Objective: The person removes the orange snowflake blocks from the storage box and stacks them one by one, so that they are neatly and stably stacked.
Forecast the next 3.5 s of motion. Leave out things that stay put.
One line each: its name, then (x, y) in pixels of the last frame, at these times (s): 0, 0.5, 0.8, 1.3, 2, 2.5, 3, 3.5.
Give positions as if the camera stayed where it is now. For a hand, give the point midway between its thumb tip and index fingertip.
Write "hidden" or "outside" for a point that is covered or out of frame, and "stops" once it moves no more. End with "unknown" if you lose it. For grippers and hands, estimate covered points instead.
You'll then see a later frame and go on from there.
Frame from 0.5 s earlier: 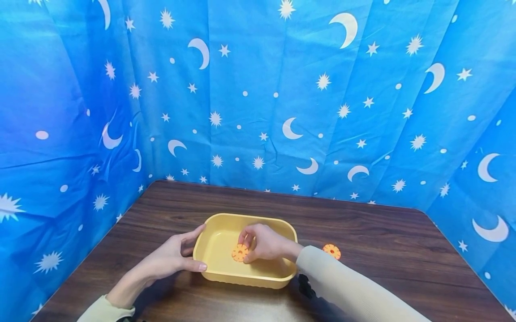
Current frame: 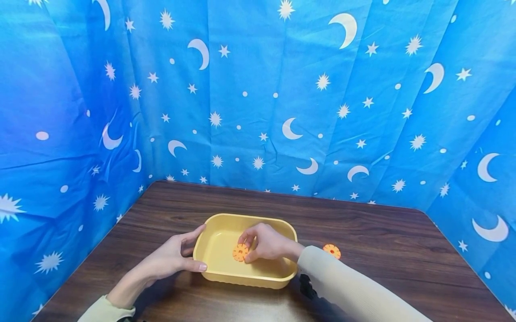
orange snowflake block: (240, 252) (240, 248) (244, 246) (259, 241) (294, 235) (320, 240) (334, 248) hidden
right hand: (246, 252) (246, 248) (249, 247) (265, 242) (299, 235) (325, 240) (339, 248) unknown

